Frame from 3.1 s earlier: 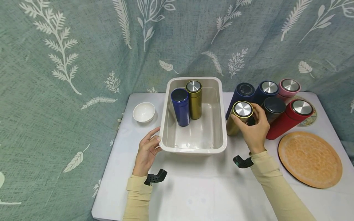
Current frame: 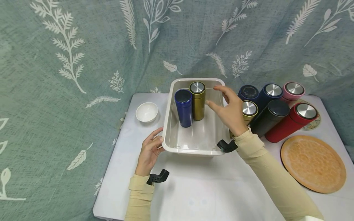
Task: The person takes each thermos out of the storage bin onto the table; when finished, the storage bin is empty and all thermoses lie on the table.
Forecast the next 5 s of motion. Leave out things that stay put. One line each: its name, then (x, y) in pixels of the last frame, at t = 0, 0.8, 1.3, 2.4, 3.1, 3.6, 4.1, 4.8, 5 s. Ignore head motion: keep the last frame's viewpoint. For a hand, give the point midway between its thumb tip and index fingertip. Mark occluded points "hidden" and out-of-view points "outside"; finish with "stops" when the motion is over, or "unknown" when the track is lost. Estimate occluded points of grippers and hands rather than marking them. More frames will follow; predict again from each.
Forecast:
gold thermos: (198, 102) (198, 102) (198, 101) (200, 101) (202, 103) (203, 107) (204, 118) (208, 117) (213, 117)
right hand: (204, 94) (197, 91) (193, 90) (193, 91) (195, 93) (197, 99) (196, 106) (202, 107) (209, 106)

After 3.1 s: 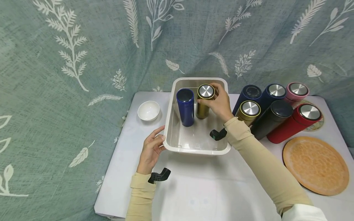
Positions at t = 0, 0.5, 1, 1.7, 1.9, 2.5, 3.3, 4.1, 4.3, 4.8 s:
gold thermos: (204, 103) (205, 107) (206, 117) (210, 117) (215, 117) (240, 122) (296, 134) (290, 145) stops
right hand: (197, 93) (199, 99) (198, 105) (205, 107) (212, 106) (242, 112) (309, 121) (292, 131) stops

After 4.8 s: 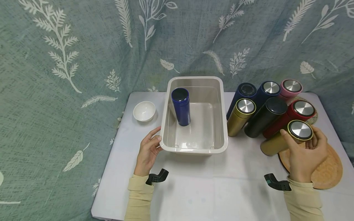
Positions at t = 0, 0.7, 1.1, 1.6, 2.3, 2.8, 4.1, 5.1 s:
right hand: (288, 127) (290, 129) (294, 129) (302, 122) (241, 104) (213, 100) (183, 96) (173, 98)

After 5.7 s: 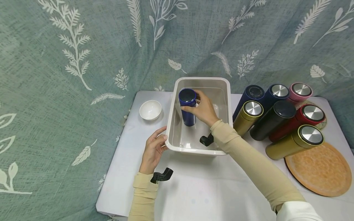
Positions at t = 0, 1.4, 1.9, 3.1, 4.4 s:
glossy blue thermos: (188, 107) (189, 112) (191, 115) (213, 114) (281, 136)
right hand: (180, 99) (180, 106) (182, 108) (207, 109) (282, 126)

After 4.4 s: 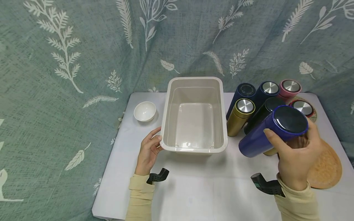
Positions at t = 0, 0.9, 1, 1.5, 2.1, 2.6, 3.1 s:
glossy blue thermos: (271, 132) (258, 134) stops
right hand: (271, 122) (255, 128) stops

